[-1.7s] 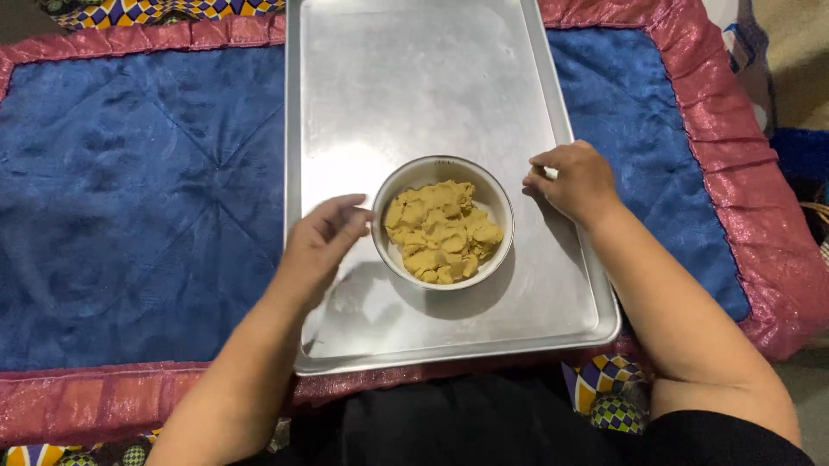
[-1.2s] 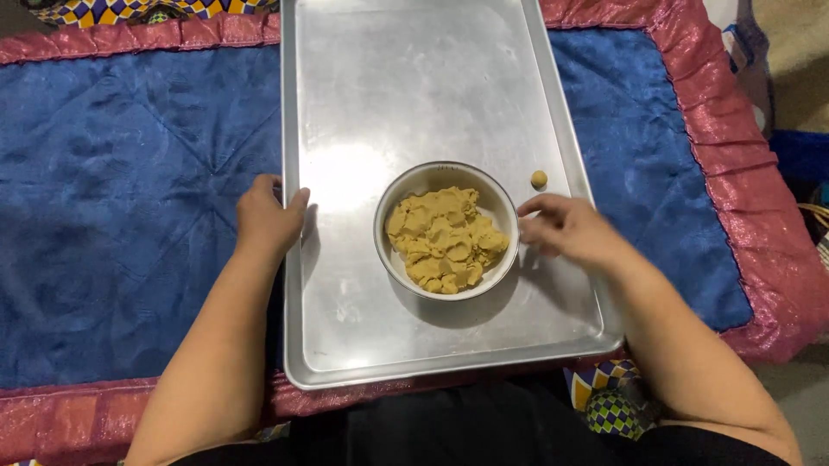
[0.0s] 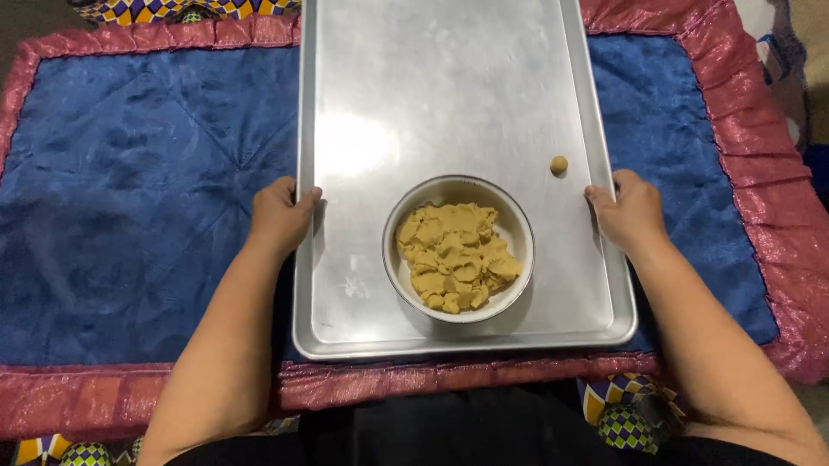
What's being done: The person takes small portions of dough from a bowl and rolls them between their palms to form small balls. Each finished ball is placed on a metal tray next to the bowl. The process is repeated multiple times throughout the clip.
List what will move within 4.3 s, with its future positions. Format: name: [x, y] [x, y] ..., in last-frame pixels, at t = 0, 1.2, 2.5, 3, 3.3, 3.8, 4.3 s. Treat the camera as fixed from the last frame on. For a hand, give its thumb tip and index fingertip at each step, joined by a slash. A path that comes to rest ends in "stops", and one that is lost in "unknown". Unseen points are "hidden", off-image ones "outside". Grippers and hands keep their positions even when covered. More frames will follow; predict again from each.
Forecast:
metal baking tray: [451, 132] [448, 135] [444, 151] stops
white bowl of dough: [457, 249] [457, 249] [472, 204] [480, 185] stops
small dough ball: hidden hidden hidden [512, 200] [436, 306] [448, 306] [439, 297]
left hand: [316, 190]/[309, 198] [311, 188]/[290, 181] [412, 193]/[410, 182] [438, 239]/[488, 276] [432, 250]/[492, 274] [436, 243]/[493, 255] [446, 251]/[462, 237]
right hand: [593, 189]/[606, 184] [571, 182]/[588, 170] [510, 225]/[500, 201] [501, 211]/[501, 193] [447, 322]/[434, 314] [459, 323]/[441, 298] [438, 312]/[433, 308]

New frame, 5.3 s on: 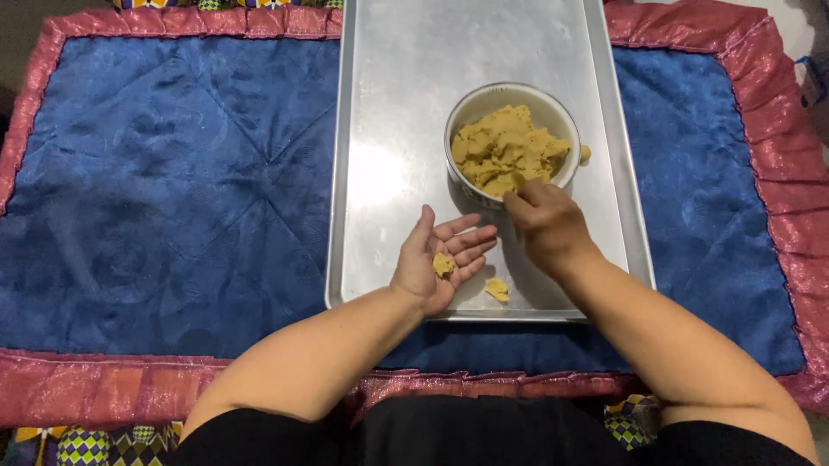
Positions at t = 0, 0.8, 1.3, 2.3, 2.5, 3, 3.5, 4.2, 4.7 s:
white bowl of dough: [512, 145] [498, 122] stops
left hand: [418, 204]/[476, 213] [434, 231]/[512, 248] [441, 224]/[522, 239] [428, 224]/[512, 241] [422, 224]/[509, 237] [441, 240]/[509, 249] [429, 225]/[514, 248] [450, 229]/[515, 217] [451, 228]/[523, 244]
right hand: [517, 203]/[509, 198] [437, 367]/[470, 238] [432, 395]/[439, 291] [425, 350]/[442, 247] [454, 354]/[462, 252] [455, 330]/[485, 220] [429, 367]/[443, 260] [426, 362]/[441, 250] [427, 392]/[422, 298]

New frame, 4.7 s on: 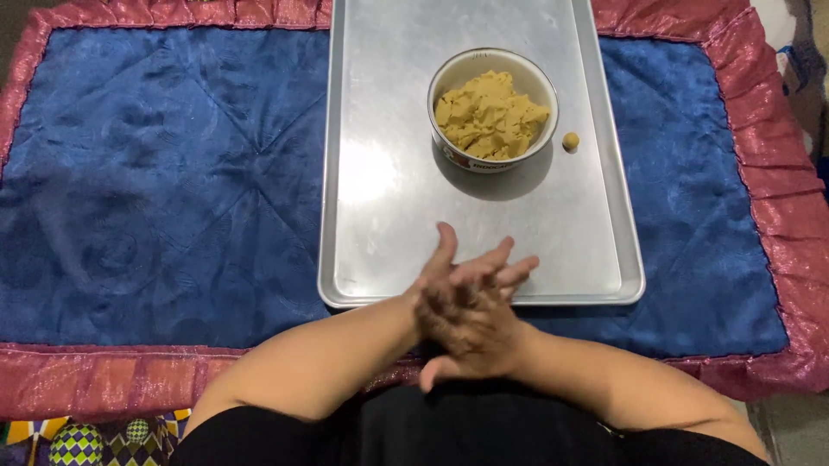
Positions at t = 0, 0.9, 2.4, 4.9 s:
left hand: [447, 219]/[519, 235] [429, 220]/[517, 250] [447, 216]/[529, 259] [413, 192]/[502, 191]
right hand: [424, 383]/[418, 290] [455, 344]/[462, 267] [440, 385]/[441, 293] [432, 329]/[454, 220]

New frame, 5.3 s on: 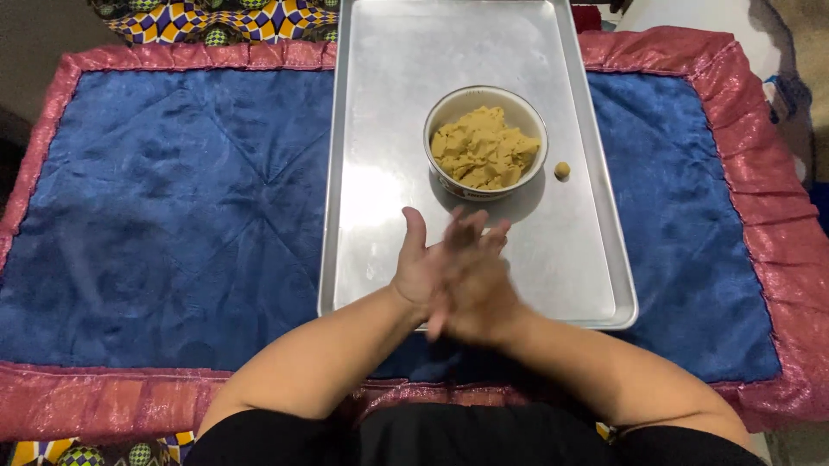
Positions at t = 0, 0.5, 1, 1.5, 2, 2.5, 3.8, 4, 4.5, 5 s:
white bowl of dough: [486, 142] [486, 142] [486, 142] [486, 142] [486, 142] [486, 142] [482, 211] [482, 228] [473, 242] [468, 249]
small dough ball: hidden hidden hidden hidden [475, 280] [560, 208] [556, 219] stops
left hand: [400, 216]/[485, 217] [433, 215]/[513, 271] [438, 214]/[517, 269] [442, 212]/[526, 257] [422, 212]/[519, 254] [438, 195]/[471, 208] [428, 191]/[457, 189] [427, 194]/[450, 185] [443, 196]/[441, 192] [443, 198]/[459, 188]
right hand: [430, 322]/[444, 235] [459, 276]/[484, 203] [441, 291]/[465, 217] [422, 348]/[437, 246] [481, 300]/[475, 259] [548, 223]/[549, 194] [483, 289]/[473, 272] [505, 257]/[502, 235] [481, 256]/[476, 249] [506, 238]/[490, 223]

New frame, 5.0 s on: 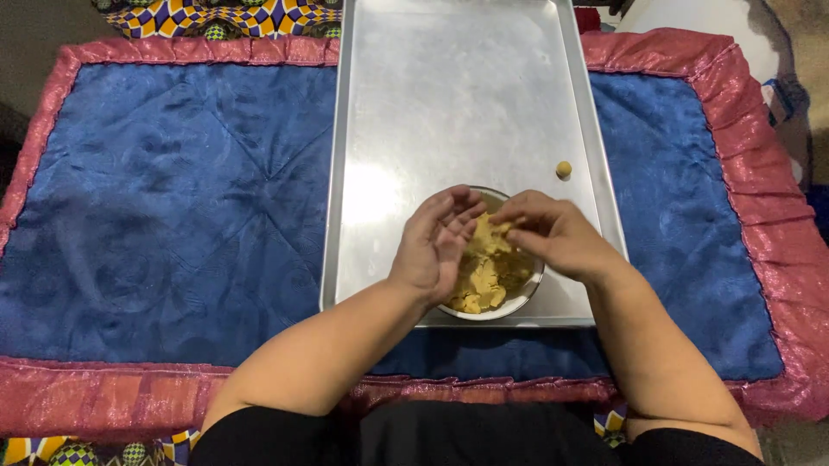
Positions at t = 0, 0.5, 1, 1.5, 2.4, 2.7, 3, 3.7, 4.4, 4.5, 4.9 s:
small dough ball: [503, 229] [477, 247] [453, 264] hidden hidden hidden hidden hidden [488, 278] [491, 280] [500, 284]
left hand: [448, 197]/[464, 187] [475, 217]/[522, 225] [422, 203]/[485, 197] [409, 207]/[511, 220] [429, 204]/[491, 260] [424, 210]/[517, 233] [432, 202]/[520, 231] [449, 216]/[518, 206] [434, 204]/[524, 257] [440, 196]/[524, 232] [444, 215]/[535, 244]
right hand: [510, 237]/[493, 222] [476, 273]/[468, 272] [520, 254]/[513, 244] [426, 344]/[440, 241] [477, 233]/[491, 176] [434, 316]/[453, 233] [414, 370]/[428, 258] [439, 289]/[477, 204] [445, 309]/[501, 197] [431, 332]/[473, 212] [463, 319]/[516, 202]

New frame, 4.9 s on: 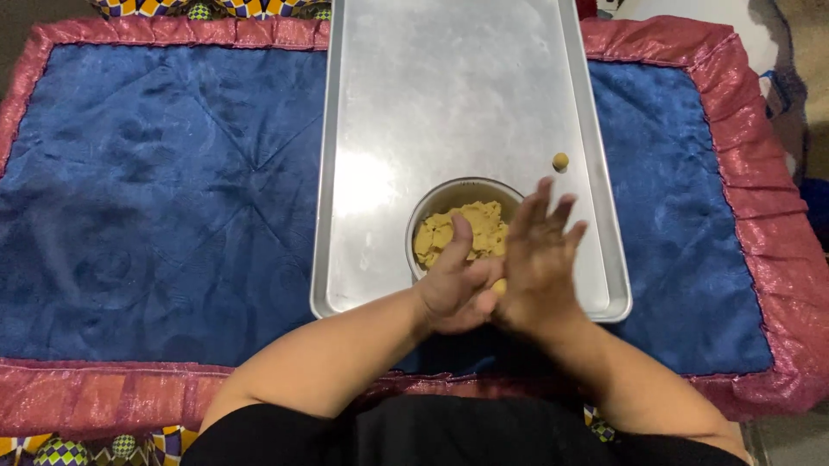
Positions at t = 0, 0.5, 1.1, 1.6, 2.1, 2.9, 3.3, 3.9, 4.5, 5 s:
left hand: [443, 214]/[536, 245] [444, 206]/[543, 245] [429, 203]/[530, 229] [439, 207]/[534, 232] [466, 208]/[540, 249] [429, 203]/[533, 247] [434, 202]/[533, 239] [453, 228]/[527, 255] [432, 201]/[512, 226] [429, 194]/[518, 246]
right hand: [462, 322]/[518, 203] [443, 346]/[481, 230] [443, 377]/[447, 273] [456, 340]/[481, 229] [457, 307]/[505, 194] [464, 303]/[507, 195] [442, 351]/[458, 250] [441, 313]/[487, 198] [425, 357]/[440, 251] [436, 344]/[467, 225]

